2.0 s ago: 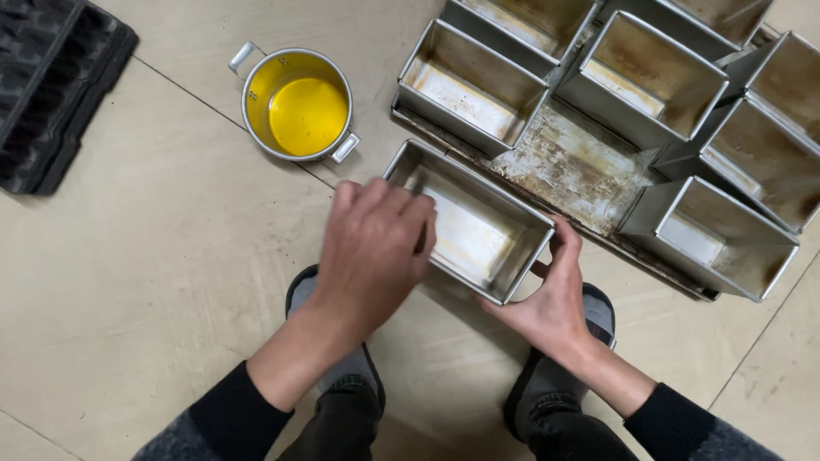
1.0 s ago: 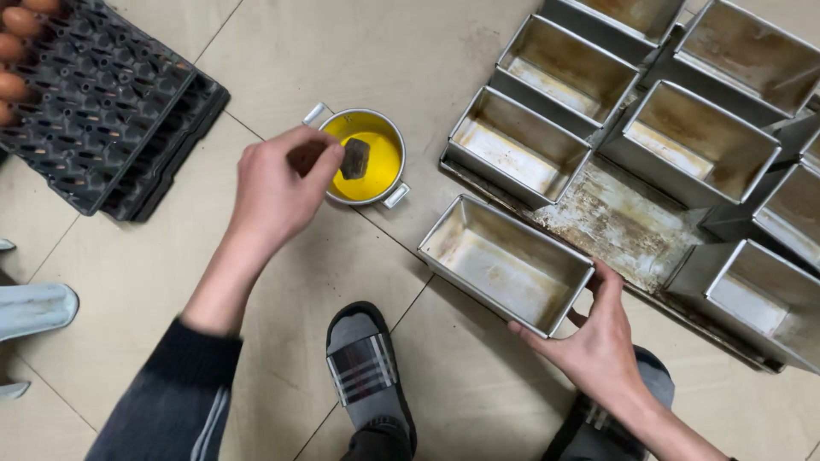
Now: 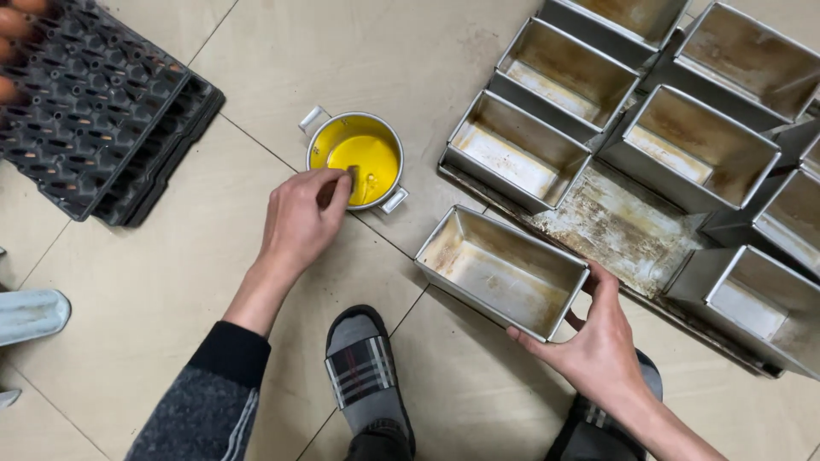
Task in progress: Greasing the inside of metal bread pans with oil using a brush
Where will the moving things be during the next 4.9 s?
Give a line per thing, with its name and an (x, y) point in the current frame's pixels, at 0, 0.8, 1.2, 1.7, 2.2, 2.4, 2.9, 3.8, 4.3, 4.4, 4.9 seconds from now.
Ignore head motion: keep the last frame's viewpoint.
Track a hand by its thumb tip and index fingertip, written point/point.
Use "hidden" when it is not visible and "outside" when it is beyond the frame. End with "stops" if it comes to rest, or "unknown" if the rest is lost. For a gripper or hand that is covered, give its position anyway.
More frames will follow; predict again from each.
metal bread pan: (502, 273) (511, 275) (507, 300) (503, 306) (500, 308) (495, 308) (490, 310) (496, 300) stops
wooden-handled pastry brush: (338, 186) (331, 191) (424, 290) (468, 308) (450, 294) (469, 313) (445, 286) (457, 301) (465, 303) (453, 297) (466, 289)
left hand: (347, 181)/(350, 181) (349, 186)/(347, 169) (436, 283)/(446, 277) (485, 304)/(485, 302) (465, 284)/(455, 297) (482, 304)/(470, 323) (454, 276)/(443, 294) (465, 303)/(448, 312) (478, 310)/(463, 314) (465, 301)/(452, 313) (477, 286)/(461, 302)
right hand: (512, 334)/(590, 262) (519, 339)/(604, 262) (517, 367)/(587, 271) (505, 376)/(570, 261) (511, 379)/(570, 260) (505, 383)/(561, 262) (517, 388)/(550, 264) (533, 380)/(540, 259) (522, 379)/(541, 262) (522, 377)/(547, 258) (521, 373)/(555, 258)

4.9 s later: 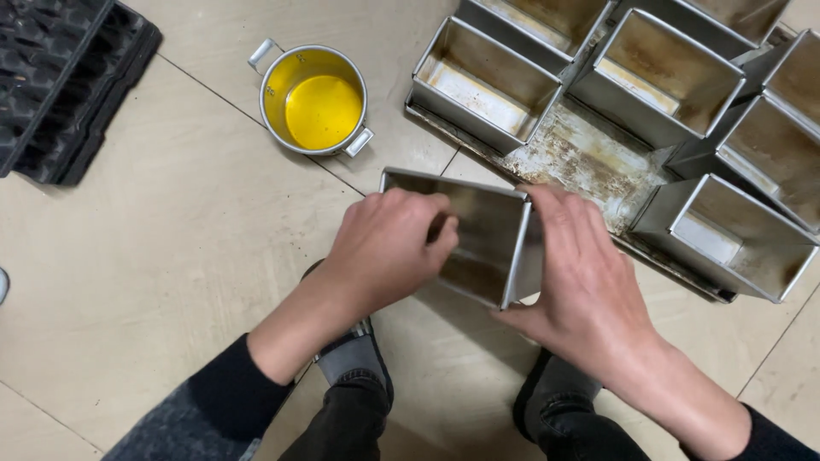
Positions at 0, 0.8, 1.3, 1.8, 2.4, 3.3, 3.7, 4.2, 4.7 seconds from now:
metal bread pan: (461, 238) (487, 223) (480, 223) (481, 235) (463, 243) (517, 103) (557, 81) (613, 84) (587, 87)
wooden-handled pastry brush: (437, 227) (410, 211) (437, 229) (414, 214) (432, 236) (596, 224) (653, 233) (678, 265) (652, 215)
left hand: (448, 222)/(432, 241) (427, 195)/(429, 196) (448, 217)/(443, 248) (431, 199)/(424, 220) (440, 233)/(427, 258) (608, 233)/(615, 176) (663, 250)/(670, 191) (623, 338)/(708, 276) (663, 231)/(671, 193)
right hand: (494, 309)/(525, 187) (493, 293)/(563, 177) (493, 291)/(562, 176) (488, 303)/(541, 184) (495, 325)/(533, 193) (609, 183)/(660, 174) (664, 192)/(698, 185) (680, 185)/(718, 168) (626, 196)/(715, 181)

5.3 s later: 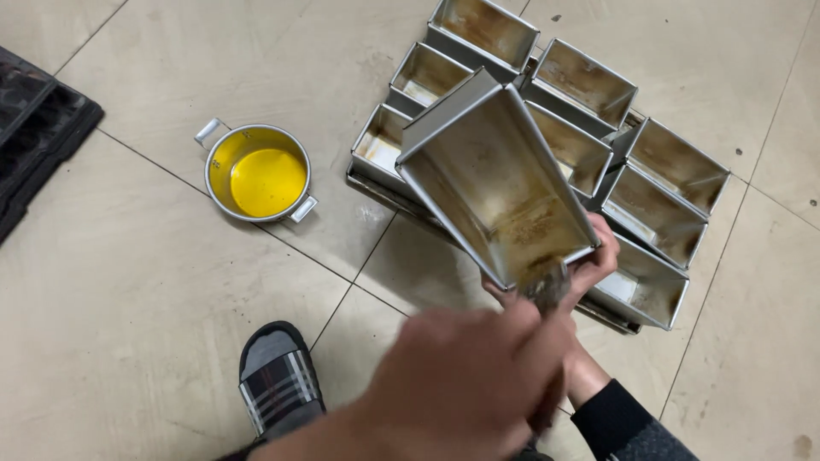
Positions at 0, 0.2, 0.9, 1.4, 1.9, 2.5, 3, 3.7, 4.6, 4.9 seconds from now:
metal bread pan: (495, 179) (471, 187) (455, 200) (474, 195) (462, 199) (476, 202) (471, 199) (492, 197) (411, 277) (413, 275)
wooden-handled pastry brush: (547, 327) (507, 277) (480, 268) (501, 324) (470, 261) (522, 336) (487, 281) (454, 343) (258, 165) (228, 142)
left hand: (523, 377)/(543, 327) (517, 277)/(515, 267) (498, 256)/(493, 267) (521, 318)/(513, 319) (491, 249)/(495, 248) (538, 349)/(517, 348) (506, 265)/(504, 277) (486, 326)/(501, 312) (271, 155)/(266, 166) (236, 125)/(246, 142)
right hand: (567, 247)/(592, 236) (523, 274)/(581, 246) (475, 286)/(564, 253) (534, 253)/(574, 239) (473, 283)/(567, 249) (548, 248)/(584, 241) (509, 261)/(576, 241) (492, 273)/(580, 227) (437, 336)/(483, 258) (437, 331)/(486, 255)

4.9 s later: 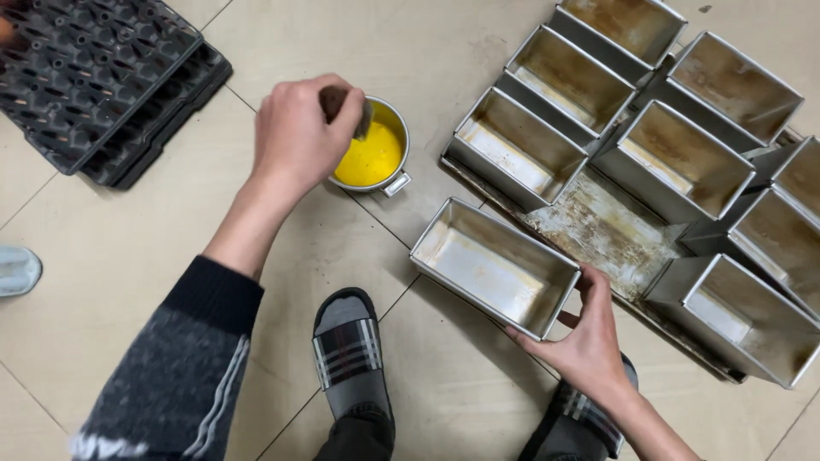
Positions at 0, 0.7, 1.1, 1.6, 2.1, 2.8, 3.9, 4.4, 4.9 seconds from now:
metal bread pan: (495, 269) (502, 263) (499, 268) (489, 276) (499, 269) (504, 270) (536, 263) (537, 264) (530, 258)
wooden-handled pastry brush: (346, 109) (336, 112) (389, 185) (513, 352) (533, 354) (532, 328) (492, 317) (480, 282) (490, 306)
left hand: (357, 93)/(361, 112) (344, 128)/(347, 109) (406, 185)/(420, 176) (485, 376)/(500, 380) (526, 361)/(538, 353) (536, 344)/(542, 337) (496, 342)/(492, 340) (485, 284)/(482, 287) (463, 310)/(465, 328)
right hand: (512, 331)/(578, 262) (518, 328)/(590, 256) (535, 336)/(589, 254) (518, 354)/(564, 272) (529, 344)/(576, 271) (535, 350)/(587, 277) (567, 345)/(624, 268) (564, 347)/(625, 273) (564, 331)/(611, 267)

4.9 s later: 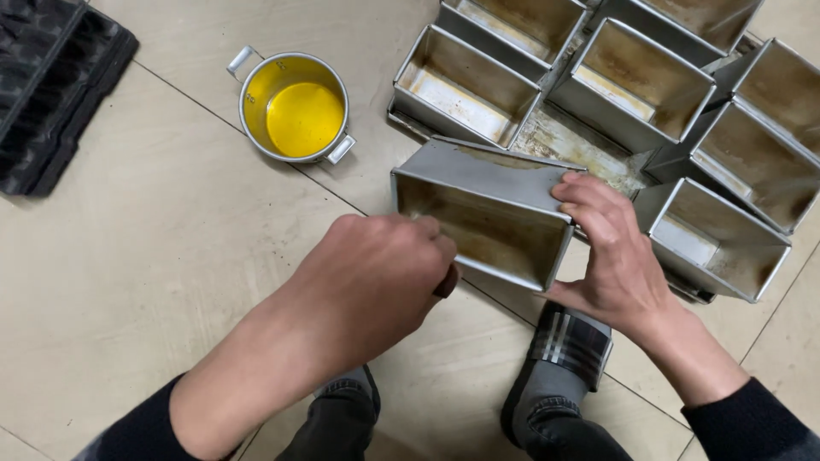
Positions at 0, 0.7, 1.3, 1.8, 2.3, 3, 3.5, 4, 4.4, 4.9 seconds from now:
metal bread pan: (484, 210) (471, 211) (486, 208) (463, 221) (463, 217) (467, 218) (490, 214) (493, 213) (486, 207) (482, 208)
wooden-handled pastry brush: (446, 266) (443, 242) (448, 259) (473, 291) (505, 286) (500, 277) (461, 296) (418, 241) (426, 246) (492, 305)
left hand: (418, 274)/(422, 292) (448, 244)/(428, 254) (436, 259)/(430, 268) (469, 310)/(465, 306) (501, 307)/(502, 301) (494, 295)/(500, 291) (466, 320)/(473, 312) (431, 242)/(424, 248) (426, 254)/(421, 257) (491, 323)/(482, 317)
right hand: (527, 280)/(565, 207) (508, 282)/(559, 205) (521, 290)/(574, 201) (510, 290)/(556, 221) (506, 297)/(558, 212) (514, 302)/(564, 213) (529, 292)/(585, 208) (538, 295)/(599, 211) (524, 282)/(584, 204) (526, 291)/(575, 200)

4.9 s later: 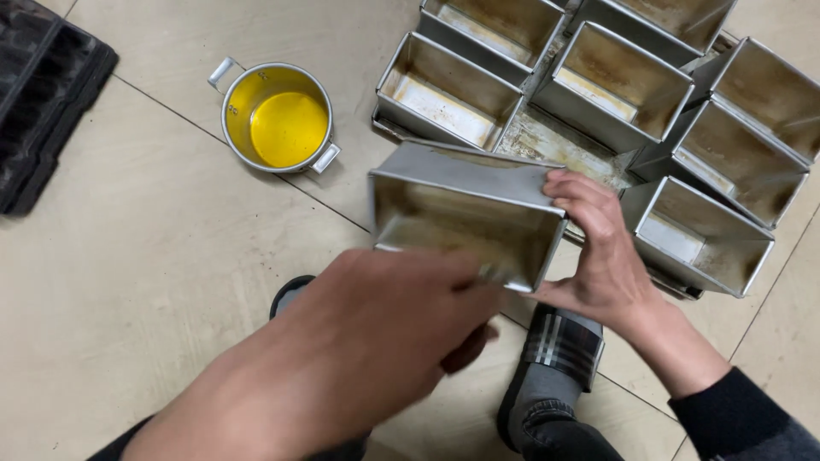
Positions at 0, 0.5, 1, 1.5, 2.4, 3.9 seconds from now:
metal bread pan: (468, 213) (446, 223) (458, 228) (431, 234) (425, 240) (458, 324)
wooden-handled pastry brush: (478, 310) (495, 327) (234, 123) (268, 113) (250, 114) (452, 267)
left hand: (478, 329)/(469, 322) (475, 358)/(481, 369) (261, 111)/(271, 108) (276, 100)/(280, 107) (257, 107)/(260, 101) (494, 271)/(481, 297)
right hand: (514, 294)/(559, 202) (496, 290)/(542, 219) (496, 291)/(545, 191) (474, 289)/(509, 198) (468, 296)/(499, 204) (525, 333)/(501, 240)

